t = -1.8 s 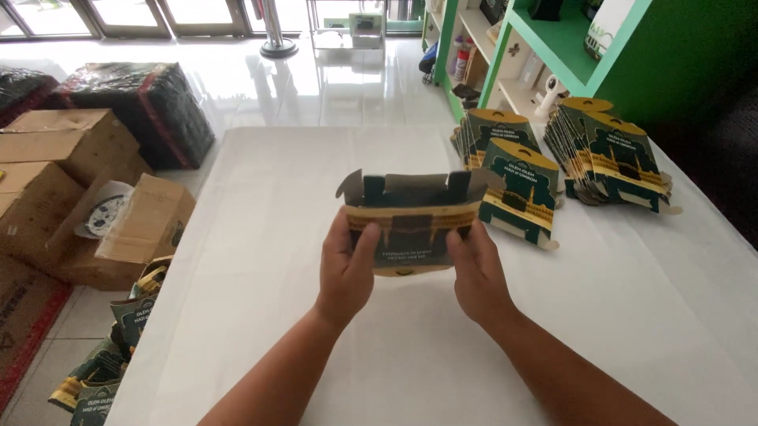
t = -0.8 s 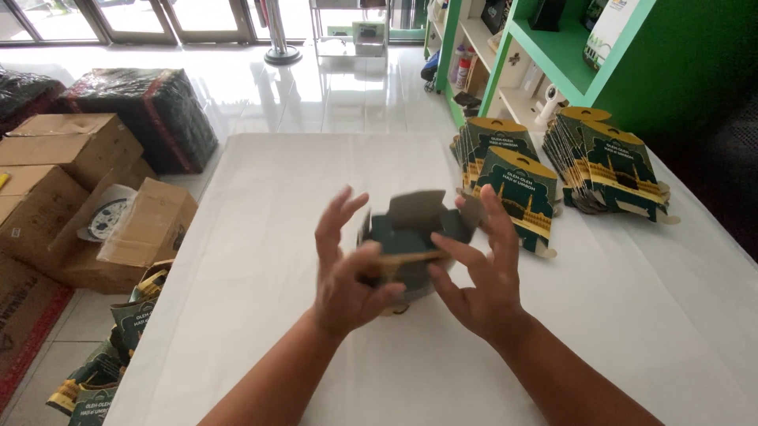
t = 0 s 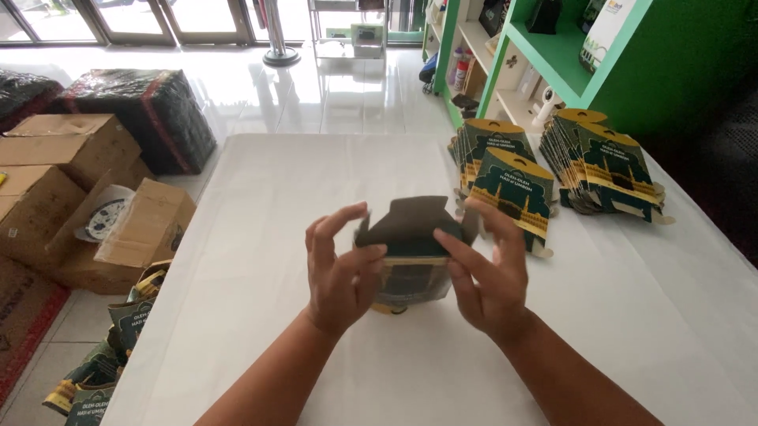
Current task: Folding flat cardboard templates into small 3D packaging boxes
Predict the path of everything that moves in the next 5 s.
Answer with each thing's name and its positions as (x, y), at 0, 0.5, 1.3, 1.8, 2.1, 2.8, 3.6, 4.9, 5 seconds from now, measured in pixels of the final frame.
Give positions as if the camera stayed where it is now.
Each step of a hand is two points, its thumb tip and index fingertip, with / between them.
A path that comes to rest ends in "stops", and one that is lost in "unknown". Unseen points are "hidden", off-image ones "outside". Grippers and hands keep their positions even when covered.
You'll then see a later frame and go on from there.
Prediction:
green and gold cardboard packaging box: (415, 254) (416, 245) (417, 238) (410, 239) (435, 237) (409, 231) (407, 225) (430, 246) (430, 247)
left hand: (378, 261)/(382, 255) (423, 288)/(417, 249) (415, 284)/(412, 272) (372, 251)/(375, 207) (418, 277)/(429, 256) (411, 278)/(404, 263) (400, 264)/(386, 238) (414, 269)/(397, 261) (412, 269)/(397, 261)
right hand: (456, 264)/(436, 244) (423, 294)/(436, 254) (417, 278)/(412, 273) (440, 259)/(448, 241) (434, 253)/(428, 254) (423, 272)/(434, 268) (422, 289)/(399, 271) (424, 258)/(435, 262) (424, 258)/(435, 262)

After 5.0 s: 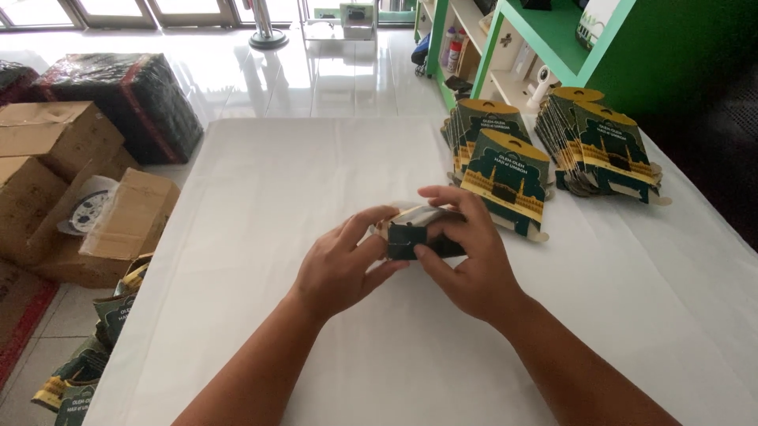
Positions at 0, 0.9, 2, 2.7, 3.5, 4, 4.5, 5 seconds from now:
green and gold cardboard packaging box: (422, 234) (403, 232) (395, 217) (423, 247) (407, 236) (407, 236) (409, 231) (393, 228)
left hand: (403, 257)/(387, 249) (415, 252)/(409, 242) (372, 229)/(349, 195) (421, 304)/(420, 269) (415, 288)/(397, 251) (416, 286)/(394, 250) (422, 280)/(399, 247) (402, 267)/(375, 215)
right hand: (415, 246)/(427, 250) (416, 243)/(410, 220) (425, 239)/(450, 190) (450, 234)/(441, 214) (417, 247)/(428, 199) (422, 244)/(428, 203) (403, 268)/(435, 205) (414, 260)/(435, 207)

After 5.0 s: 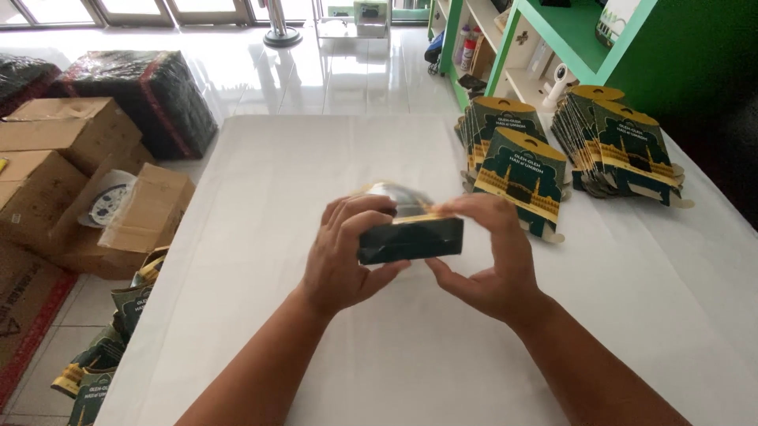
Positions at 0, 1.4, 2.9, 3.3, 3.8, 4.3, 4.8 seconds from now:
green and gold cardboard packaging box: (407, 227) (445, 189) (404, 232) (409, 229) (407, 229) (411, 232) (418, 247)
left hand: (415, 266)/(389, 214) (406, 222)/(367, 184) (414, 270)/(363, 213) (399, 245)/(392, 228) (389, 238)/(388, 222) (393, 241)/(379, 231) (421, 241)/(419, 214)
right hand: (427, 260)/(450, 207) (475, 200)/(513, 166) (439, 236)/(440, 218) (432, 242)/(420, 223) (440, 236)/(442, 207) (437, 242)/(447, 224) (438, 235)/(436, 229)

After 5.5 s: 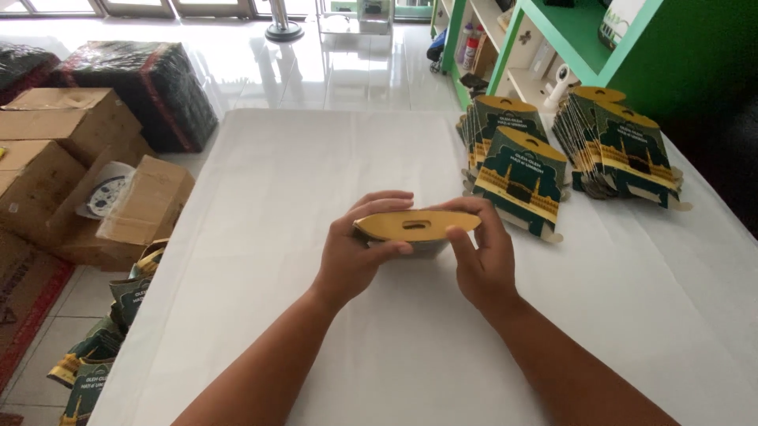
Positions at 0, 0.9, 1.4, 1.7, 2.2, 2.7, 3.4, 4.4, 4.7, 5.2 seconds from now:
green and gold cardboard packaging box: (416, 233) (74, 218) hidden hidden hidden hidden hidden hidden hidden hidden
green and gold cardboard packaging box: (521, 180) (521, 180) (521, 180) (521, 180) (532, 166) (419, 199) (407, 194) (418, 210) (408, 222) (412, 229)
left hand: (419, 246)/(411, 206) (50, 242)/(26, 231) (147, 203)/(141, 188) (379, 206)/(372, 182) (416, 253)/(406, 229) (340, 180)/(366, 157) (390, 219)/(392, 210) (445, 269)/(400, 180) (400, 263)/(345, 205) (379, 240)/(390, 225)
right hand: (454, 222)/(446, 205) (417, 273)/(412, 236) (408, 275)/(403, 238) (403, 265)/(405, 236) (528, 192)/(531, 191) (480, 197)/(487, 184) (467, 199)/(441, 194) (440, 228)/(436, 203) (433, 231)/(433, 197) (450, 227)/(444, 218)

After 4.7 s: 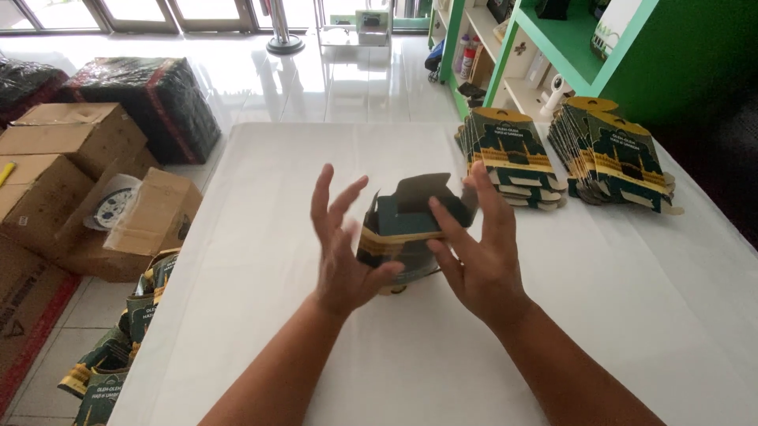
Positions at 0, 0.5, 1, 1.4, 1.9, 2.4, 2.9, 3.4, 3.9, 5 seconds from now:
green and gold cardboard packaging box: (409, 232) (415, 239) (408, 223) (418, 224) (424, 226) (422, 222) (442, 205) (408, 212) (402, 207) (420, 221)
left hand: (401, 271)/(349, 218) (381, 249)/(391, 235) (390, 240)/(403, 211) (407, 257)/(406, 228) (415, 259)/(412, 249) (385, 272)/(361, 187) (425, 257)/(407, 227) (413, 272)/(409, 258) (412, 268)/(402, 265) (413, 251)/(406, 232)
right hand: (432, 239)/(431, 207) (448, 236)/(442, 227) (419, 265)/(431, 232) (421, 250)/(426, 232) (411, 254)/(414, 255) (407, 301)/(438, 256) (450, 232)/(446, 232) (431, 266)/(429, 262) (422, 267)/(419, 258) (440, 230)/(441, 234)

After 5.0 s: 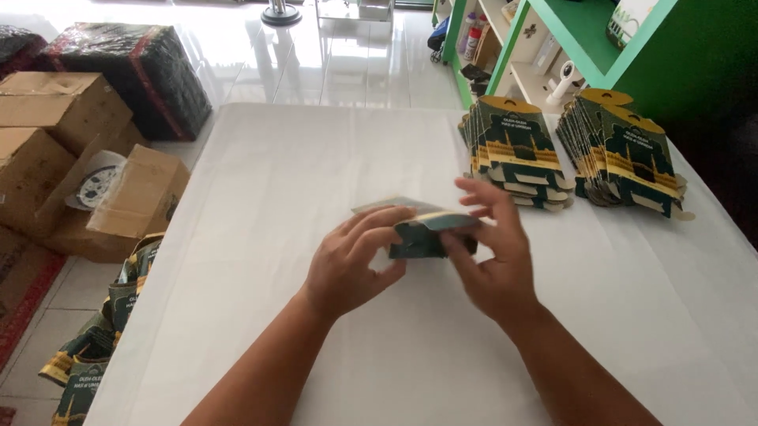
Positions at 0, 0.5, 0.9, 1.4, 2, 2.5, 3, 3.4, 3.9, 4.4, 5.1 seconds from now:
green and gold cardboard packaging box: (424, 232) (429, 236) (429, 235) (421, 236) (406, 222) (414, 230) (416, 227) (410, 230) (414, 219) (405, 221) (439, 263)
left hand: (412, 253)/(405, 236) (418, 264)/(397, 252) (420, 261)/(396, 254) (397, 249)/(415, 229) (414, 242)/(400, 208) (419, 254)/(413, 219) (427, 250)/(422, 237) (423, 244)/(415, 241) (397, 241)/(392, 207) (387, 237)/(367, 193) (442, 328)/(440, 290)
right hand: (442, 232)/(443, 236) (429, 241)/(434, 249) (428, 251)/(440, 261) (461, 252)/(426, 230) (464, 228)/(457, 216) (433, 243)/(433, 215) (434, 239)/(448, 236) (435, 242)/(441, 225) (449, 238)/(450, 209) (413, 277)/(429, 228) (470, 250)/(461, 232)

